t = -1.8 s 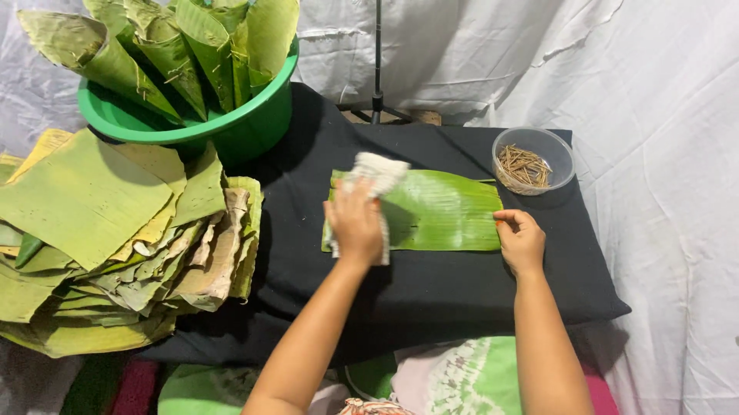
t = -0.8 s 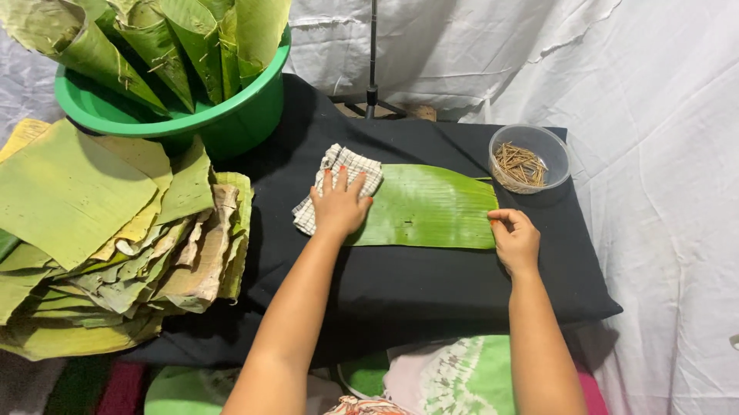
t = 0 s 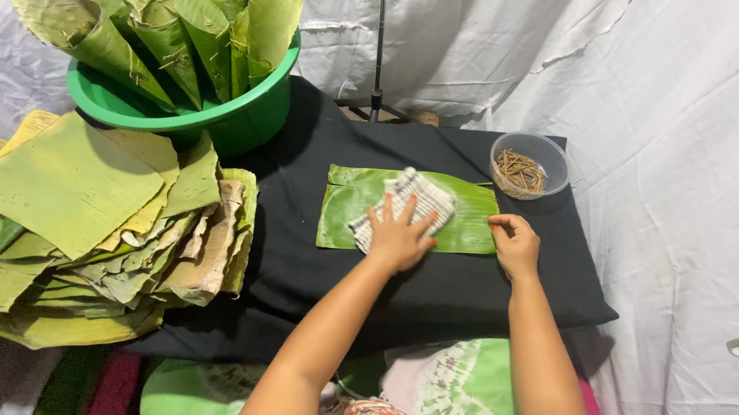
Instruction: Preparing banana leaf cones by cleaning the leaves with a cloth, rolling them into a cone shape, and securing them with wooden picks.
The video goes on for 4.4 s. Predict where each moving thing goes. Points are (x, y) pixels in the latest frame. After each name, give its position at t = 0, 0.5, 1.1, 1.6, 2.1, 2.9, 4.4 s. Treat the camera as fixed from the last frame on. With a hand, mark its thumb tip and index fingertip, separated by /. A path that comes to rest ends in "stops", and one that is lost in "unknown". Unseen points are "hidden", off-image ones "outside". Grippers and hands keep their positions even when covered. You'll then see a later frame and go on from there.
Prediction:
white checkered cloth: (406, 207) (341, 192) (341, 179) (408, 225) (409, 217) (489, 226) (408, 212)
left hand: (434, 239)/(435, 217) (363, 208)/(355, 185) (342, 177)/(342, 178) (362, 216)/(360, 198) (358, 220)/(352, 199) stops
right hand: (493, 230)/(489, 222) (494, 231)/(491, 222) (495, 231)/(491, 222) (496, 232)/(495, 222) (376, 235)/(395, 206) (493, 231)/(499, 215) (413, 217)/(405, 202)

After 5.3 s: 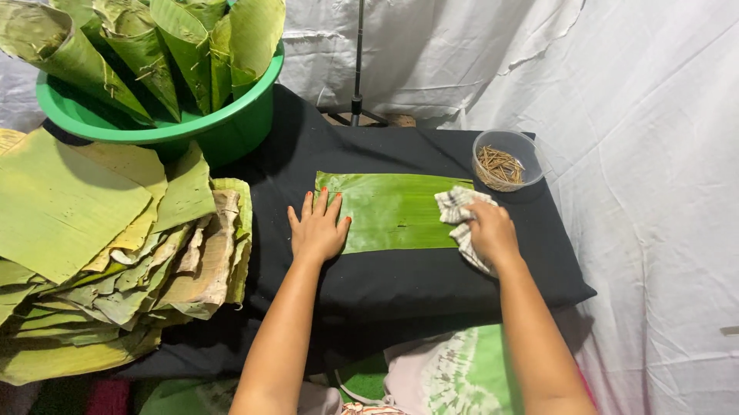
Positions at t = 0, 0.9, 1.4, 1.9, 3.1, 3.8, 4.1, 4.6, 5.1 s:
white checkered cloth: (465, 222) (420, 192) (426, 188) (391, 219) (542, 239) (546, 256) stops
left hand: (346, 219)/(338, 199) (345, 218)/(337, 199) (346, 219)/(338, 198) (348, 220)/(340, 199) (349, 214)/(347, 201) (321, 260)/(326, 234) (321, 254)/(323, 231) (305, 243)/(313, 234) (295, 208)/(304, 201)
right hand: (470, 221)/(464, 209) (409, 197)/(407, 182) (437, 196)/(427, 179) (377, 233)/(376, 209) (516, 249)/(518, 225) (485, 245)/(479, 229) (496, 246)/(479, 234) (482, 246)/(479, 238) (508, 206)/(508, 205)

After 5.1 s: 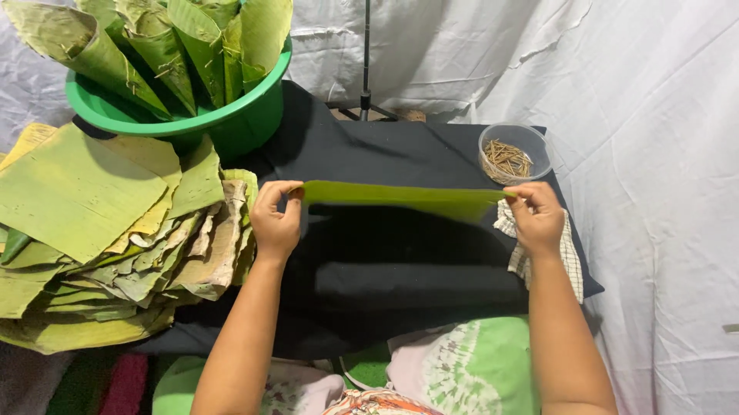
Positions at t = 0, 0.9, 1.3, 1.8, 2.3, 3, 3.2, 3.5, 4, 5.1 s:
glossy green banana leaf piece: (402, 198) (393, 199) (389, 201) (386, 201) (387, 199) (381, 197) (379, 194) (380, 197) (380, 198) (386, 206)
left hand: (296, 192)/(304, 186) (311, 173)/(315, 168) (315, 179)/(307, 160) (330, 232)/(312, 213) (340, 234)/(321, 222) (336, 213)/(287, 209) (340, 213)/(298, 211) (333, 207)/(324, 201) (343, 215)/(329, 205) (356, 223)/(338, 204)
right hand: (506, 194)/(506, 192) (472, 174)/(472, 168) (463, 188)/(465, 169) (448, 202)/(447, 193) (449, 198)/(451, 191) (458, 209)/(454, 196) (457, 213)/(451, 201) (456, 214)/(453, 204) (457, 216)/(455, 205) (465, 210)/(462, 195)

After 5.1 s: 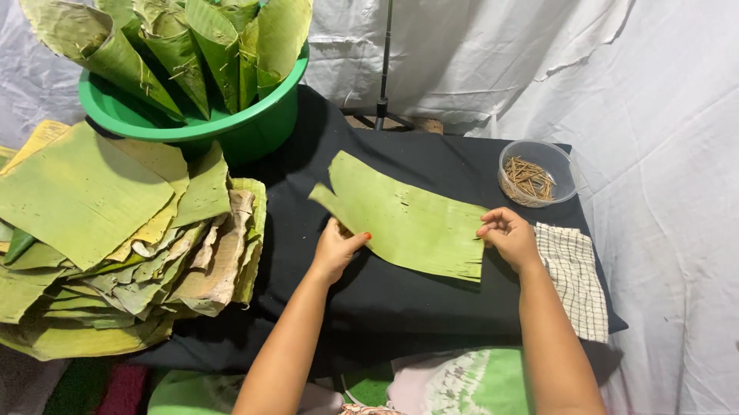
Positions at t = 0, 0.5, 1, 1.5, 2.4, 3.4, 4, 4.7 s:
glossy green banana leaf piece: (403, 224) (404, 220) (404, 223) (402, 227) (409, 220) (390, 202) (402, 201) (407, 202)
left hand: (371, 240)/(354, 218) (347, 222)/(359, 188) (344, 210)/(364, 184) (350, 212)/(368, 185) (383, 272)/(399, 261) (350, 201)/(337, 193) (387, 240)/(382, 192) (388, 234)/(382, 192)
right hand: (485, 233)/(483, 217) (493, 194)/(473, 194) (466, 172)/(440, 177) (410, 194)/(387, 199) (428, 214)/(421, 196) (420, 215)/(420, 209) (423, 209)/(434, 181) (430, 203)/(423, 195)

